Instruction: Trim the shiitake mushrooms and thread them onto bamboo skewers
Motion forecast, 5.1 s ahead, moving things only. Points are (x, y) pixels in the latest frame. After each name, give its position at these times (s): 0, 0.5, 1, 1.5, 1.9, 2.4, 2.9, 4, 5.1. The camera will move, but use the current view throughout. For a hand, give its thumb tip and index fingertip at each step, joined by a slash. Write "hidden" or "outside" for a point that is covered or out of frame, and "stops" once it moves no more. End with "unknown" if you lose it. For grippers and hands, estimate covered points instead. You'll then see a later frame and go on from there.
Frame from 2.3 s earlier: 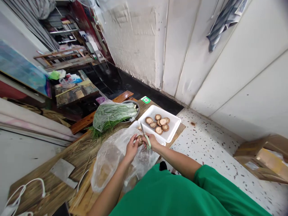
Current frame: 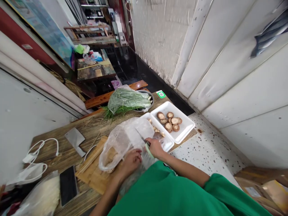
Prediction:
scissors with pale green handles: (145, 142) (158, 136) (158, 134) (142, 143) (151, 142) (155, 139) (158, 139) (168, 133) (158, 135)
shiitake mushroom: hidden hidden hidden (136, 143) (134, 133) (140, 128) (143, 129) (150, 129) (147, 124)
right hand: (147, 147)/(145, 143) (159, 141)/(156, 137) (158, 138)/(155, 132) (139, 148)/(139, 148) (148, 145)/(149, 141) (155, 147)/(157, 139) (160, 147)/(161, 138) (173, 140)/(174, 134) (158, 144)/(163, 138)

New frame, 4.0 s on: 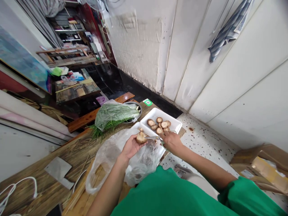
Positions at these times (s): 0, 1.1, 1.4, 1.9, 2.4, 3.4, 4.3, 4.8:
scissors with pale green handles: (158, 138) (149, 141) (151, 143) (152, 144) (154, 143) (148, 153) (148, 151) (148, 155)
shiitake mushroom: (141, 137) (137, 134) (138, 135) (138, 135) (140, 134) hidden (137, 140) (137, 144)
left hand: (139, 136)/(142, 133) (130, 133)/(134, 128) (132, 134)/(137, 130) (132, 133)/(133, 128) (135, 135)/(135, 129) unknown
right hand: (163, 143)/(163, 137) (150, 150)/(154, 143) (152, 149)/(156, 146) (151, 151)/(156, 145) (152, 150)/(158, 145) (147, 158)/(152, 155) (145, 158)/(152, 153) (143, 157)/(148, 162)

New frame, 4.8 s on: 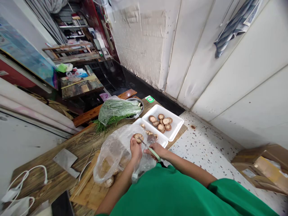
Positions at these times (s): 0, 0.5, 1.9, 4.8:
scissors with pale green handles: (149, 149) (150, 135) (172, 141) (147, 131)
shiitake mushroom: (139, 138) (142, 136) (161, 116) hidden
translucent plastic bag: (122, 153) (122, 153) (122, 153) (126, 148)
left hand: (133, 138)/(134, 134) (139, 135)/(140, 131) (161, 115)/(161, 112) (125, 158)/(127, 150)
right hand: (143, 151)/(149, 156) (144, 139)/(147, 136) (169, 142)/(168, 141) (146, 137)/(143, 133)

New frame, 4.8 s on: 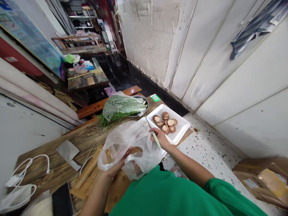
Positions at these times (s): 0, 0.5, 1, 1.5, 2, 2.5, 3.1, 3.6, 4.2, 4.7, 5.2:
scissors with pale green handles: (153, 132) (143, 151) (161, 142) (161, 137) (163, 135) (166, 137) (168, 136) (168, 135) (163, 134) (160, 135) (158, 137)
large shiitake mushroom: (134, 151) (130, 148) (141, 136) (143, 135) (147, 135) (150, 137) (154, 139) (148, 129) (149, 126) (147, 126) (146, 132)
left hand: (129, 160)/(131, 150) (124, 141)/(134, 138) (138, 130)/(142, 129) (140, 125)/(149, 128) (143, 124)/(153, 127) (150, 127)/(158, 129) (152, 133)/(158, 135) (145, 131)/(147, 127) (148, 130)/(144, 123) (147, 131)/(142, 125) (144, 134)/(142, 130)
right hand: (152, 139)/(149, 133) (140, 154)/(139, 151) (163, 148)/(162, 140) (169, 141)/(164, 133) (170, 136)/(166, 132) (173, 138)/(171, 136) (175, 133)/(174, 134) (178, 139)/(173, 133) (172, 141)/(168, 132) (162, 141)/(164, 135) (159, 146)/(162, 142)

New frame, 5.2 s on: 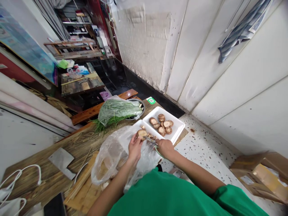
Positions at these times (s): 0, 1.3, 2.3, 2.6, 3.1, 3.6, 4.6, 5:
scissors with pale green handles: (153, 139) (155, 143) (153, 137) (152, 137) (159, 134) (171, 141) (141, 154) (145, 152)
large shiitake mushroom: (142, 134) (142, 134) (145, 140) (145, 141) (140, 137) (156, 122) hidden hidden
left hand: (140, 137)/(138, 133) (138, 135)/(138, 133) (145, 139)/(142, 135) (144, 138)/(143, 136) (138, 134)/(138, 135) (156, 119)/(156, 120) (135, 168)/(138, 167) (133, 154)/(136, 151)
right hand: (155, 148)/(157, 144) (155, 151)/(159, 145) (148, 138)/(150, 141) (149, 140)/(151, 141) (154, 135)/(156, 137) (167, 140)/(166, 143) (139, 161)/(144, 157) (140, 155)/(145, 154)

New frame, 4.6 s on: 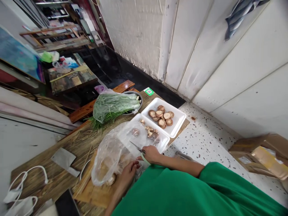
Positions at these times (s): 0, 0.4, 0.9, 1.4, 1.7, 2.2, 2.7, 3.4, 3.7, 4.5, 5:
scissors with pale green handles: (141, 151) (144, 148) (152, 147) (152, 141) (153, 141) (157, 141) (158, 134) (158, 136) (157, 135) (148, 137) (148, 133)
dark brown shiitake mushroom: (135, 132) (135, 132) (133, 137) (131, 144) (120, 159) (137, 133) (137, 131) (142, 134) (144, 135) (147, 139) (146, 139)
left hand: (135, 165)/(138, 163) (132, 152)/(135, 148) unknown
right hand: (138, 158)/(144, 153) (139, 153)/(145, 150) (147, 151)/(150, 150) (149, 145)/(152, 145) (148, 144)/(150, 139) (158, 148)/(159, 138) (162, 140)/(160, 131) (165, 138)/(165, 135) (166, 135)/(164, 136) (152, 140)/(145, 134) (149, 141)/(144, 132)

